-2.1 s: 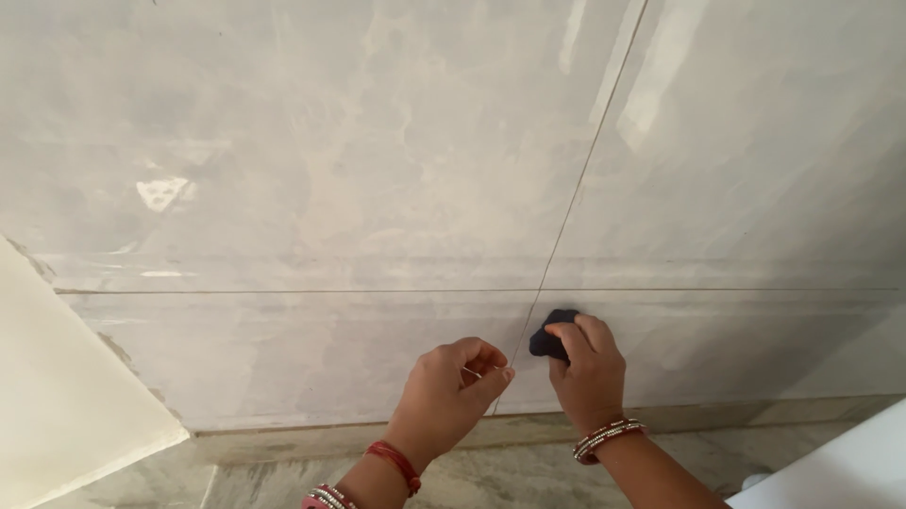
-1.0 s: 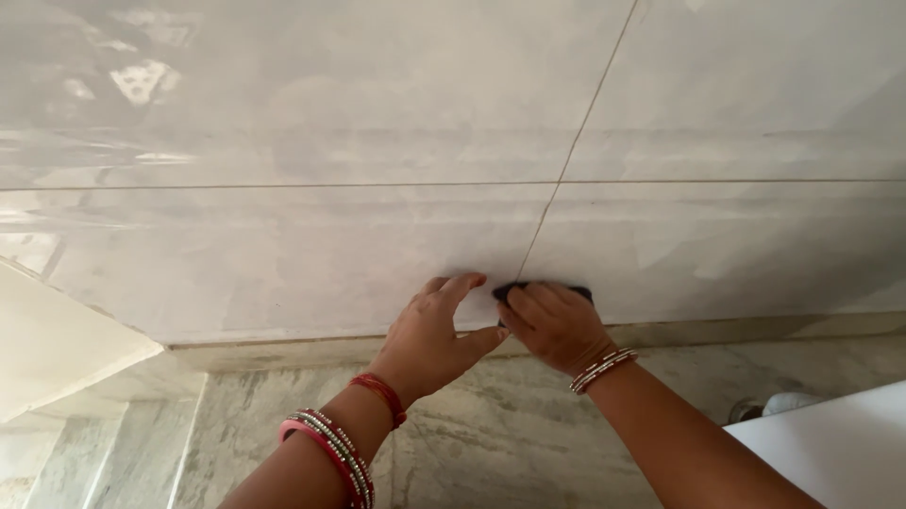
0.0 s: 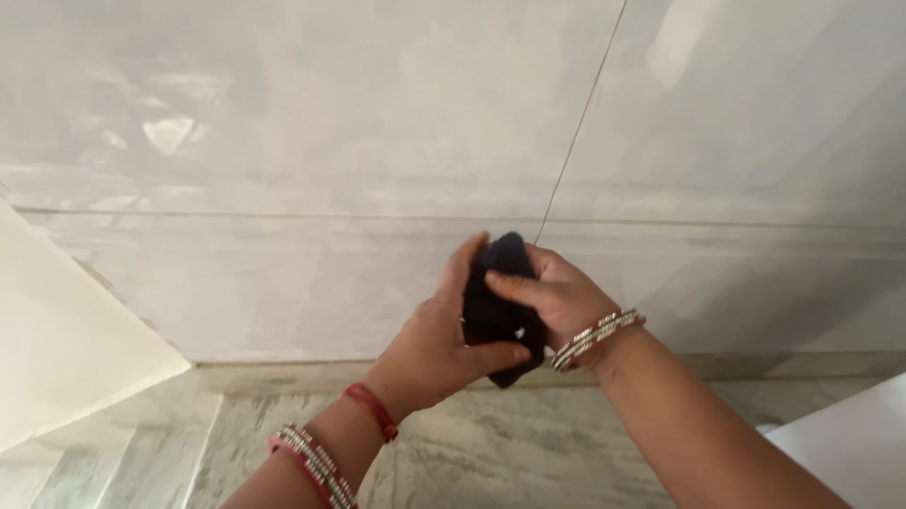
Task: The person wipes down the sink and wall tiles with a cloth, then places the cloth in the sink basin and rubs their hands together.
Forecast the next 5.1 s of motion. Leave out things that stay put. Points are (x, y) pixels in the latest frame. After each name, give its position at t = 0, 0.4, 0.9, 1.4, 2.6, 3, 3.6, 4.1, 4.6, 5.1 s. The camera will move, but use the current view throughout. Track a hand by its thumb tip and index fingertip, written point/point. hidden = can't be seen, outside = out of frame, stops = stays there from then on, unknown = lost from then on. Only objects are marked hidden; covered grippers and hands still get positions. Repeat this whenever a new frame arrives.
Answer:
dark navy cloth: (504, 308) (524, 291) (884, 159) outside hidden hidden hidden hidden hidden hidden
left hand: (518, 354)/(479, 232) (498, 308)/(495, 225) (654, 305)/(643, 216) outside unknown
right hand: (491, 274)/(478, 261) (517, 274)/(506, 235) outside outside unknown

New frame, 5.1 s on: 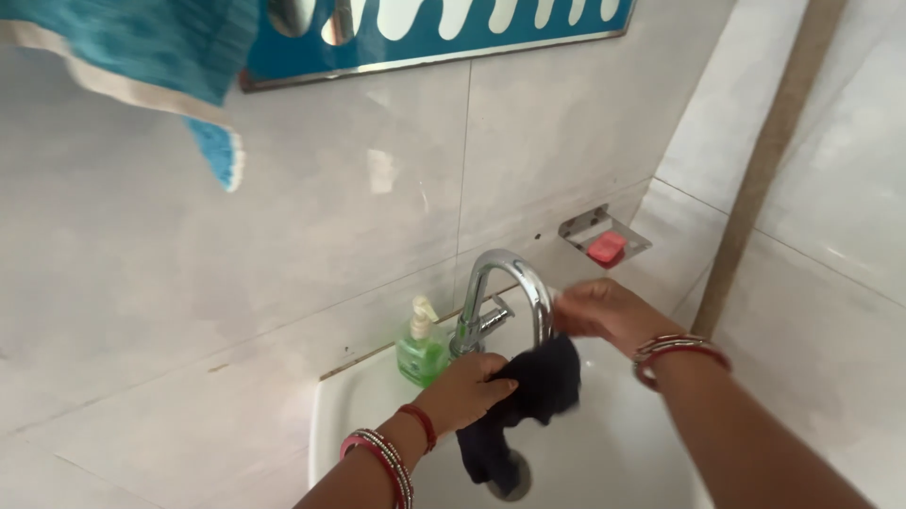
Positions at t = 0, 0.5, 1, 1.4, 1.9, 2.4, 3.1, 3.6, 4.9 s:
dark navy cloth: (521, 396) (535, 377) (514, 420) (530, 396) (488, 362) (518, 392) (508, 397) (495, 373) hidden
chrome tap handle: (494, 317) (477, 305) (489, 309) (489, 309) (489, 309) (504, 302) (552, 285) stops
left hand: (513, 386)/(501, 393) (528, 346)/(516, 361) (521, 350)/(512, 343) (527, 330)/(520, 324) (480, 363)/(498, 368) (533, 374)/(505, 360) (505, 359)/(515, 351) (479, 349)/(482, 363) (530, 385)/(515, 379)
right hand: (561, 304)/(552, 319) (490, 313)/(479, 297) (513, 342)/(498, 362) (536, 336)/(495, 364) (491, 363)/(491, 382) (493, 309)/(500, 295) (511, 323)/(506, 319) (513, 363)/(494, 351) (521, 356)/(518, 348)

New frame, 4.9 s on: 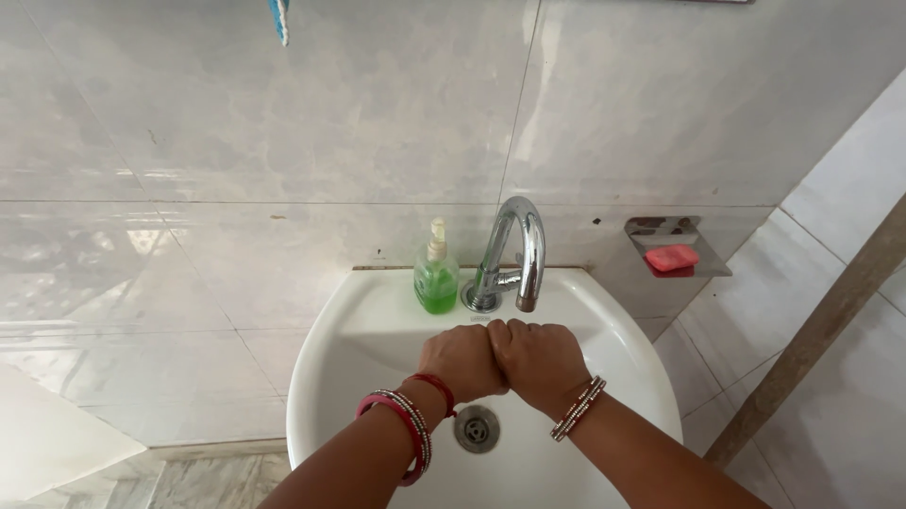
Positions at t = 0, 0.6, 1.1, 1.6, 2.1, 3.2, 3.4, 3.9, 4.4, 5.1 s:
dark navy cloth: hidden (499, 366) (496, 358) (492, 350) (488, 341) (494, 347) (495, 344) (488, 321) (492, 349) (496, 361)
left hand: (498, 383)/(487, 369) (482, 379)/(476, 364) (531, 434)/(517, 423) (477, 349)/(474, 354) (469, 335)/(452, 351) (458, 357)/(457, 345) (442, 336)/(451, 324) (447, 297)/(457, 283) (460, 290)/(446, 245) (451, 369)/(453, 360)
right hand: (508, 350)/(507, 340) (487, 404)/(495, 344) (499, 391)/(478, 361) (512, 343)/(511, 340) (479, 362)/(487, 362) (524, 332)/(509, 324) (525, 334)/(518, 327) (518, 368)/(515, 346) (510, 342)/(507, 346) (508, 319)/(495, 312)

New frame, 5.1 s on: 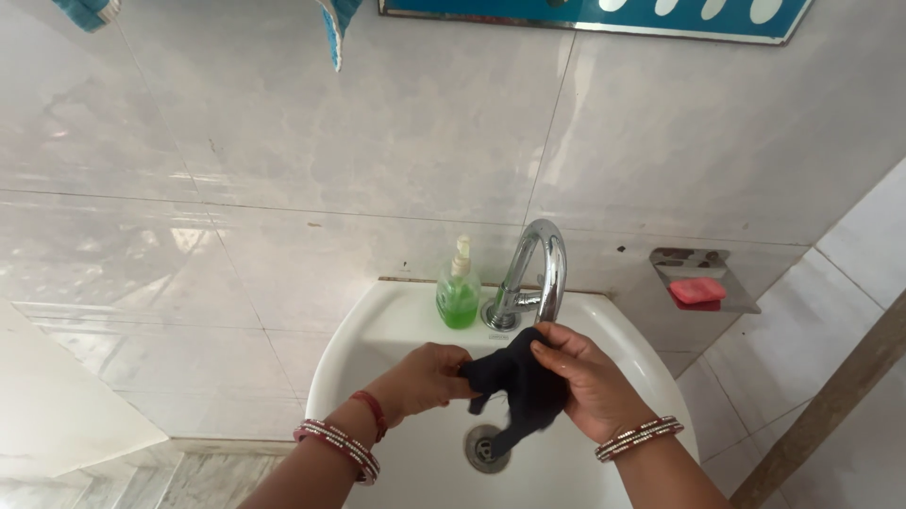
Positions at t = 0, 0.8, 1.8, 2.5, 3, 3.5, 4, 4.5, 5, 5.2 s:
dark navy cloth: (520, 385) (303, 292) (239, 301) (256, 334) (296, 353) (375, 367) (381, 381) (407, 398) (376, 393) (381, 394)
left hand: (474, 388)/(477, 380) (350, 285)/(349, 249) (292, 337)/(301, 323) (301, 359)/(310, 353) (330, 386)/(339, 378) (367, 393)/(384, 388) (380, 415)/(397, 392) (361, 414)/(379, 390) (338, 407)/(357, 383) (339, 415)/(358, 389)
right hand: (536, 343)/(523, 335) (391, 323)/(393, 301) (349, 348)/(345, 346) (365, 378)/(372, 377) (417, 406)/(419, 401) (471, 419)/(477, 416) (450, 419)/(467, 415) (445, 420)/(479, 415) (438, 413)/(464, 391) (446, 404)/(456, 389)

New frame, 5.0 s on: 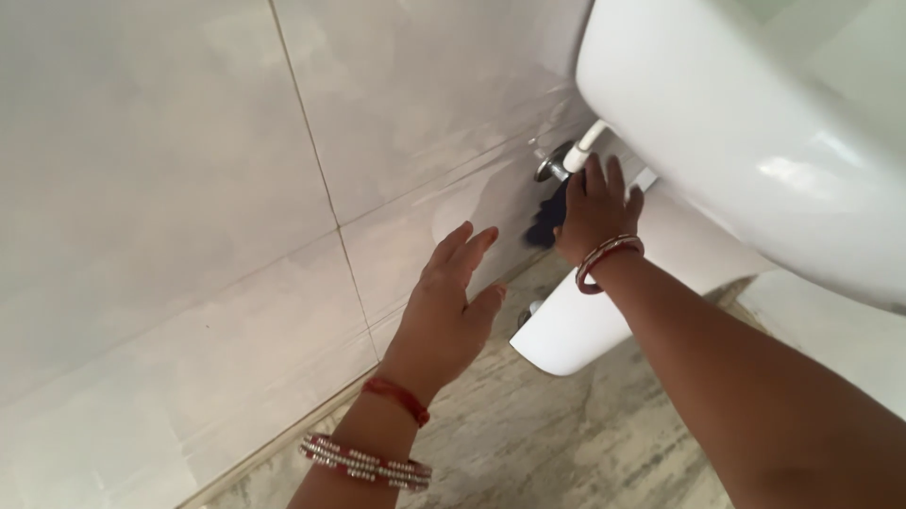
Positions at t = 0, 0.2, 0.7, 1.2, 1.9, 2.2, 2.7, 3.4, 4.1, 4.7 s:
dark navy cloth: (548, 219) (568, 210) (568, 210) (568, 210) hidden hidden hidden hidden hidden hidden
left hand: (499, 288)/(492, 230) (508, 299)/(499, 240) (561, 303)/(543, 230) (891, 241)/(777, 90) unknown
right hand: (561, 228)/(581, 175) (567, 209)/(567, 181) (548, 270)/(547, 202) (726, 296)/(786, 49) unknown

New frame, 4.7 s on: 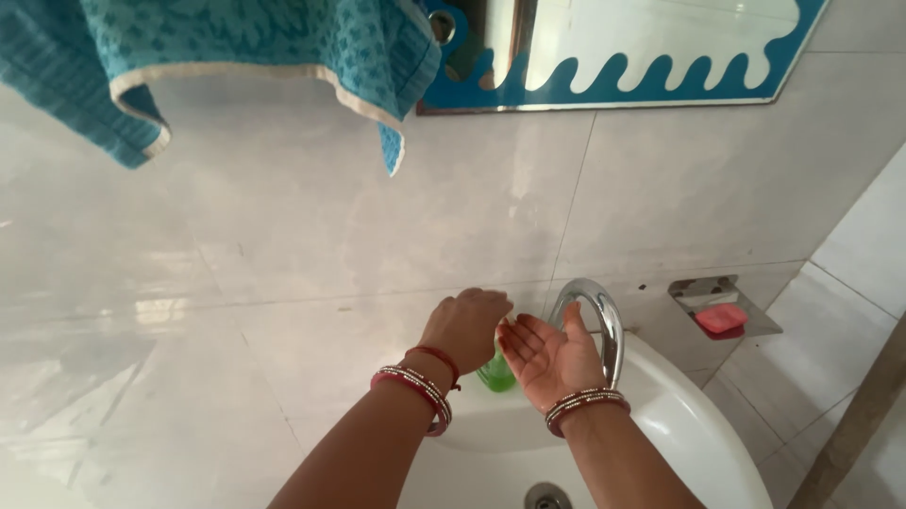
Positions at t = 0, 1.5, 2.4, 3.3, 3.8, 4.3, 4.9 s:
left hand: (483, 333)/(502, 320) (495, 342)/(514, 304) (397, 299)/(485, 300) (391, 294)/(475, 292) (412, 320)/(474, 310) (428, 330)/(487, 320) (524, 379)/(543, 362)
right hand: (578, 303)/(516, 319) (595, 316)/(531, 321) (419, 437)/(449, 364) (375, 411)/(423, 319) (402, 383)/(421, 314) (412, 373)/(442, 311) (489, 376)/(491, 343)

